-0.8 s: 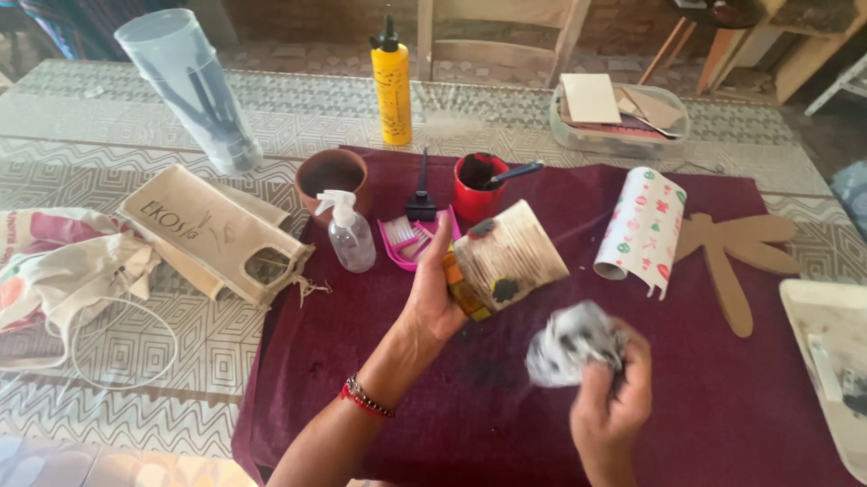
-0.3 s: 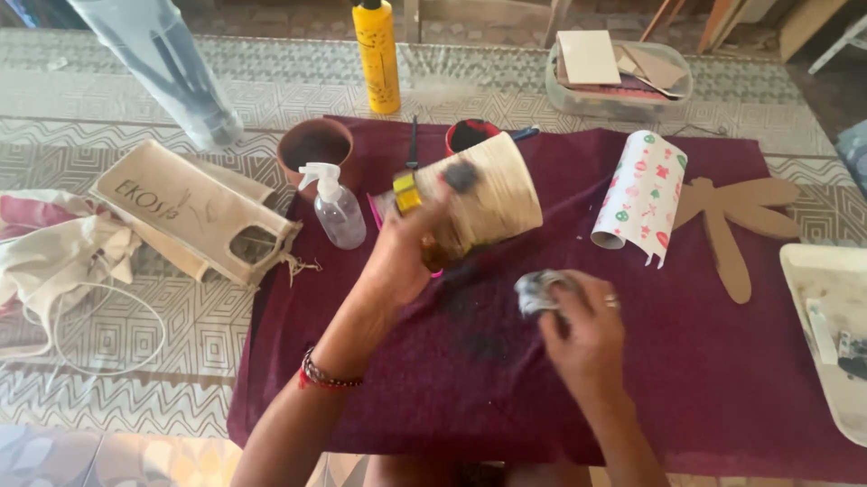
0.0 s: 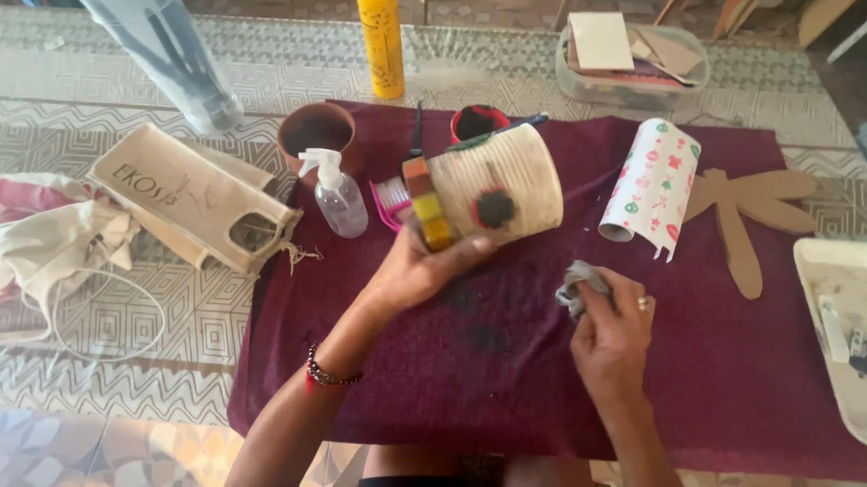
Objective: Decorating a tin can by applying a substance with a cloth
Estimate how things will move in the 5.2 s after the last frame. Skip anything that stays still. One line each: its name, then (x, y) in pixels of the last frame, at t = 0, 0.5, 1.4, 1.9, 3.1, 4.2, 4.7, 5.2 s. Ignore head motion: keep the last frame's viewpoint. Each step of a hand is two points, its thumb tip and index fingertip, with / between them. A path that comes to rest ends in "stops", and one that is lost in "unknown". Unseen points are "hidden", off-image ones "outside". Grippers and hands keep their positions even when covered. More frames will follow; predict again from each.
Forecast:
twine-wrapped decorated tin can: (485, 189) (509, 289) (494, 288) stops
stained gray-white cloth: (580, 287) (604, 307) (554, 321) (568, 332) (567, 327) (564, 336) stops
left hand: (489, 243)/(496, 216) (493, 315)/(512, 284) (489, 344)/(502, 315) (492, 328)/(497, 312) (494, 328)/(492, 325) (493, 332)/(477, 337) (494, 334)/(489, 331) (492, 329)/(469, 332)
right hand: (599, 307)/(576, 274) (603, 293)/(620, 287) (548, 313)/(560, 304) (586, 323)/(581, 308) (503, 312)/(499, 308) (527, 326)/(498, 315) (498, 324)/(504, 312) (499, 321)/(489, 301)

